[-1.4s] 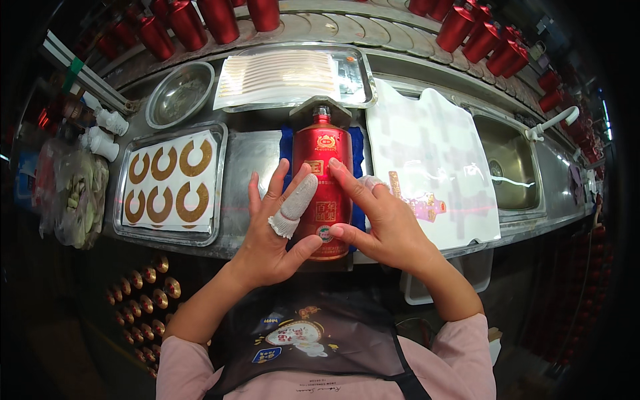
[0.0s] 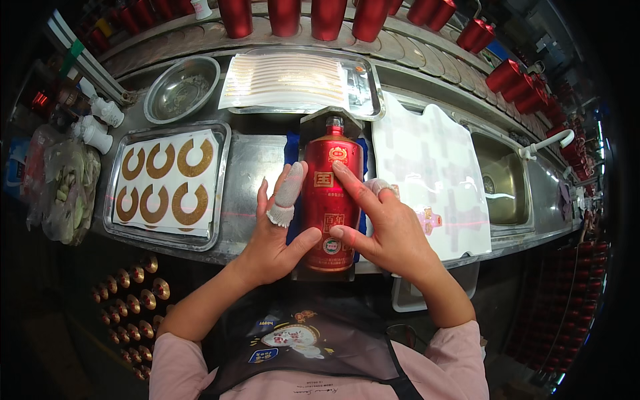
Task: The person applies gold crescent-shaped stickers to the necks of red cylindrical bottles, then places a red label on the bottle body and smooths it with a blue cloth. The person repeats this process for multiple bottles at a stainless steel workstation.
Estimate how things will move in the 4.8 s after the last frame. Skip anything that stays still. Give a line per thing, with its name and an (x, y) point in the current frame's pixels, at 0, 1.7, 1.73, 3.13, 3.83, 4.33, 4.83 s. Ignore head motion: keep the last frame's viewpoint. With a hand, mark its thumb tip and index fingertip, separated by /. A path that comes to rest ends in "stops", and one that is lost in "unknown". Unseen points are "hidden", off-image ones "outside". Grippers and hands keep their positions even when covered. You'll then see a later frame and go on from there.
dark blue squeegee: hidden (391, 271) (391, 271) (390, 261) (390, 270) (419, 197) (367, 130)
left hand: (320, 234)/(299, 168) (315, 245)/(312, 177) (316, 244)/(313, 177) (323, 236)/(310, 164) (315, 243)/(290, 167) (323, 260)/(288, 179) unknown
right hand: (335, 235)/(341, 169) (348, 232)/(350, 173) (346, 233)/(349, 173) (337, 212)/(346, 148) (345, 236)/(364, 164) (430, 173)/(417, 164) (360, 131)/(364, 111)

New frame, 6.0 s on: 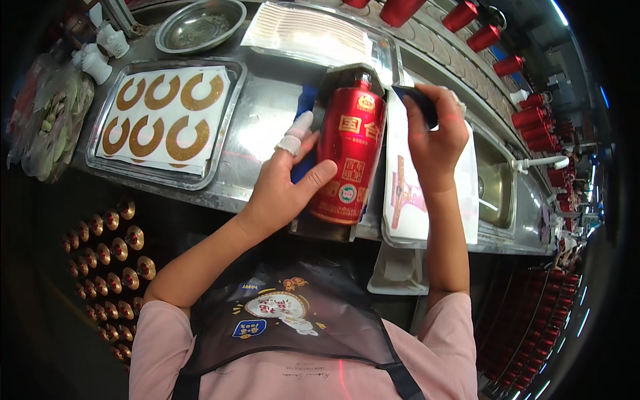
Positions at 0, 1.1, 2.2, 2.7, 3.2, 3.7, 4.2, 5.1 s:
red bottle with gold lettering: (350, 152) (357, 140) (347, 150) (344, 145) (343, 148) stops
dark blue squeegee: (418, 104) (331, 213) (389, 205) (381, 196) (388, 182) (349, 203) (381, 201) (352, 234)
left hand: (333, 167)/(304, 119) (295, 225)/(302, 148) (325, 218)/(318, 132) (327, 213)/(304, 118) (328, 207)/(323, 134) (334, 215)/(330, 145) (335, 223)/(339, 174) (315, 218)/(314, 154)
right hand: (398, 116)/(406, 102) (326, 206)/(330, 192) (383, 192)/(393, 194) (380, 185)/(387, 187) (390, 175)/(399, 175) (341, 202)/(357, 198) (366, 197)/(381, 194) (346, 226)/(362, 224)

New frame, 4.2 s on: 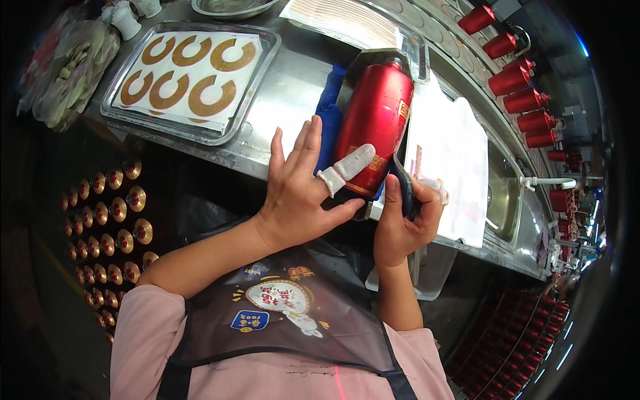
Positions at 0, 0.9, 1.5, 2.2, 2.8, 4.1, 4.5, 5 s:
red bottle with gold lettering: (373, 128) (377, 127) (377, 128) (375, 129) (385, 126) (167, 251) (154, 312) (169, 295)
dark blue squeegee: (402, 185) (372, 212) (437, 100) (393, 178) (414, 174) hidden hidden hidden
left hand: (352, 202)/(365, 151) (333, 195)/(344, 126) (346, 194)/(362, 125) (345, 196)/(357, 122) (383, 171)/(379, 108) (109, 239)/(102, 225) (151, 298)/(146, 301) (171, 286)/(168, 288)
right hand: (388, 179)/(403, 178) (366, 205)/(384, 202) (418, 97)/(431, 98) (382, 190)/(398, 185) (425, 166)/(426, 166) (273, 231)/(212, 220) (271, 198)/(221, 144) (314, 163)/(292, 111)

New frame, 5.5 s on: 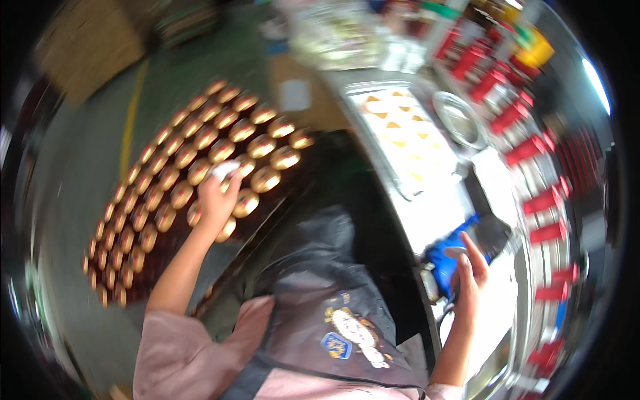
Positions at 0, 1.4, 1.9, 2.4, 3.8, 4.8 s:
dark blue squeegee: hidden (471, 290) (483, 255) hidden hidden hidden
plain red bottle: hidden (496, 121) (458, 107) (432, 105) (449, 114) (448, 121)
left hand: (240, 175)/(237, 169) (508, 104)/(499, 100) (443, 65)/(448, 75) (418, 66)/(427, 77) (458, 127)/(466, 107) (440, 124)/(441, 91)
right hand: (461, 258)/(464, 238) (483, 288)/(481, 281) (496, 242)/(490, 241) (478, 144)/(476, 141) (442, 160)/(467, 138) (451, 164)/(474, 148)

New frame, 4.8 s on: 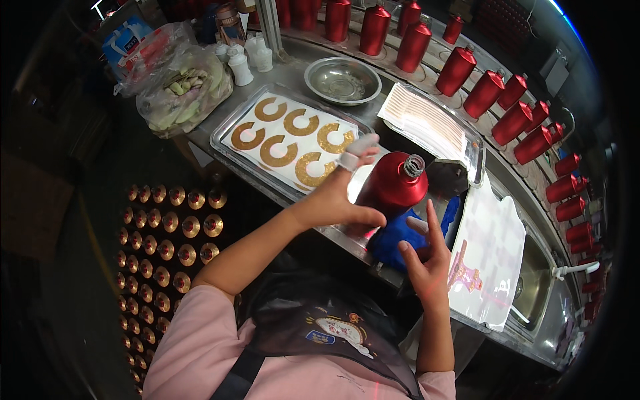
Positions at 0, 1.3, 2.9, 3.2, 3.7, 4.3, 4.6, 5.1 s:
dark blue squeegee: hidden (430, 284) (429, 243) hidden hidden hidden hidden (418, 239)
plain red bottle: (388, 192) (396, 190) (396, 190) (396, 190) (398, 188) (397, 186) (397, 182) (395, 181)
gold crescent sticker: (270, 109) (267, 106) (421, 210) (412, 195) (406, 191) (397, 181) (398, 180) (404, 182)
left hand: (378, 209)/(368, 140) (256, 95)/(256, 92) (390, 188)/(386, 158) (389, 188)/(379, 143) (395, 191)/(393, 151) (392, 188)/(390, 147) (388, 182)/(387, 144) (394, 187)/(385, 144)
right hand: (402, 246)/(431, 203) (428, 253)/(449, 221) (427, 200)/(435, 186) (411, 202)/(419, 175) (414, 197)/(423, 169) (409, 194)/(424, 165) (406, 193)/(420, 163) (413, 189)/(420, 161)

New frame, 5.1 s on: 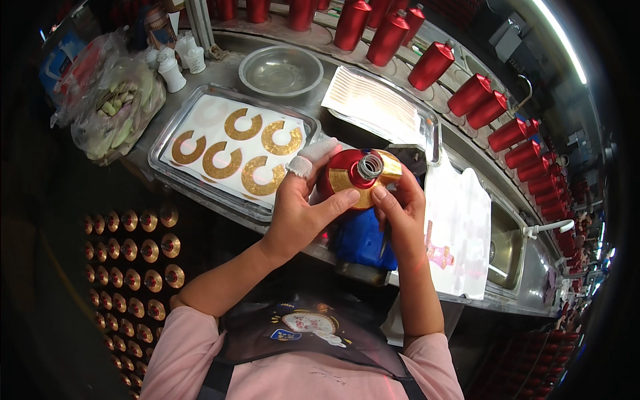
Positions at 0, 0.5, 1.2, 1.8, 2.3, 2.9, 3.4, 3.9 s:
dark blue squeegee: (384, 240) (382, 241) (386, 241) (386, 227) (386, 231) (385, 236) (382, 228) (385, 238)
gold crescent sticker: (364, 191) (362, 193) (362, 195) (364, 194) (365, 196) (362, 186) (353, 188) (352, 202)
left hand: (351, 191)/(335, 145) (342, 184)/(332, 141) (352, 193)/(336, 145) (353, 198)/(335, 145) (348, 219)/(339, 174) (362, 236)/(352, 199) (361, 225)/(327, 159) (353, 233)/(350, 157)

